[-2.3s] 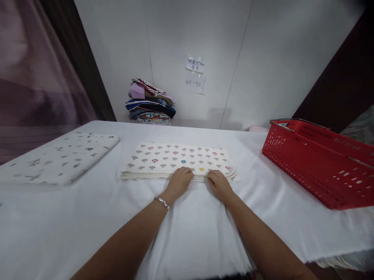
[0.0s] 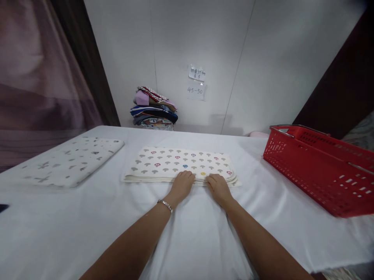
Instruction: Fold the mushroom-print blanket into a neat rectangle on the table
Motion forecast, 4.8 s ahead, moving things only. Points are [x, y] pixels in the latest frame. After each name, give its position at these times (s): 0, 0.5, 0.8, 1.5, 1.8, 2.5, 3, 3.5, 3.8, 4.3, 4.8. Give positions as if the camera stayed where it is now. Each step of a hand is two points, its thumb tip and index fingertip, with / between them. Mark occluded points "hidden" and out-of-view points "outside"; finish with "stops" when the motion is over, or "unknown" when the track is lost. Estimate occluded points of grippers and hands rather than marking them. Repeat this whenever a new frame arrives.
right hand: [208, 182]/[205, 181] [210, 182]/[207, 182] [210, 182]/[207, 181] [209, 184]/[206, 181] [212, 183]/[206, 180] [236, 170]/[233, 169] [235, 174]/[238, 180] [231, 174]/[237, 179] [233, 180]/[238, 183] stops

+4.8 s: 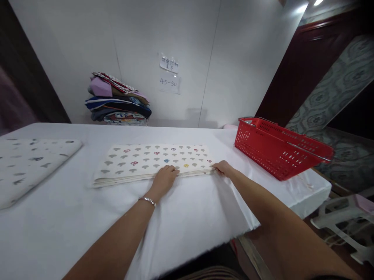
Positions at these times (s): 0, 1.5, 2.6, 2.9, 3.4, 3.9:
mushroom-print blanket: [159, 161] [170, 163] stops
left hand: [175, 175]/[179, 175] [163, 179]/[164, 177] [100, 178]/[96, 186] [99, 178]/[93, 186] [98, 182]/[95, 188] [100, 178]/[90, 187]
right hand: [212, 167]/[216, 169] [189, 181]/[187, 169] stops

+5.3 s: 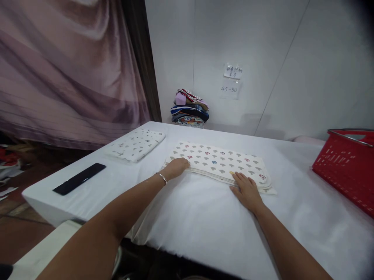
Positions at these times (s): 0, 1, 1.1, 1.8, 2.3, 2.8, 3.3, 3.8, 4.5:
mushroom-print blanket: [216, 163] [215, 162] [214, 162] [208, 158] [209, 160] [222, 164] stops
left hand: [185, 166]/[188, 168] [188, 169]/[192, 169] [192, 170]/[196, 170] [194, 169]/[199, 168] [190, 170]/[197, 168] [201, 177]/[207, 178] [193, 167]/[190, 159] [200, 158]/[197, 151] [200, 157]/[197, 149]
right hand: [232, 186]/[232, 174] [233, 186]/[232, 174] [233, 186]/[232, 174] [252, 171]/[254, 164] [259, 173]/[263, 177] [274, 174]/[275, 178] [245, 167]/[247, 159] [230, 163]/[233, 156] [235, 157]/[238, 152]

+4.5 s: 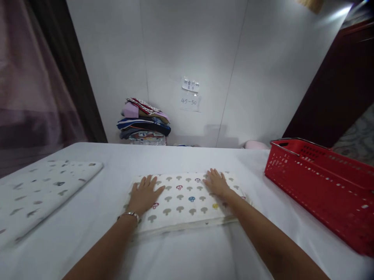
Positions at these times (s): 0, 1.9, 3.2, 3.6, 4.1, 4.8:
left hand: [162, 189]/[156, 178] [155, 212]/[154, 197] [135, 213]/[124, 209] [132, 206]/[123, 215] [128, 210]/[122, 216] [154, 200]/[148, 187]
right hand: [203, 181]/[205, 172] [226, 200]/[226, 189] [203, 198]/[204, 186] [187, 198]/[190, 186] [186, 186]/[191, 177] [187, 185]/[191, 177]

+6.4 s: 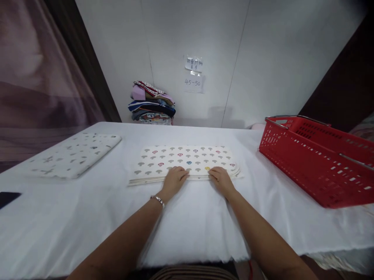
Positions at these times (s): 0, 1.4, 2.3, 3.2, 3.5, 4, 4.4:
left hand: [188, 175]/[190, 174] [186, 178]/[188, 176] [187, 178]/[189, 174] [184, 177]/[185, 178] [183, 178]/[183, 178] [164, 177]/[172, 173] [160, 176]/[165, 175]
right hand: [210, 175]/[206, 173] [210, 176]/[206, 175] [210, 176]/[205, 173] [201, 176]/[196, 173] [198, 177]/[193, 174] [200, 176]/[195, 174] [196, 174]/[194, 173]

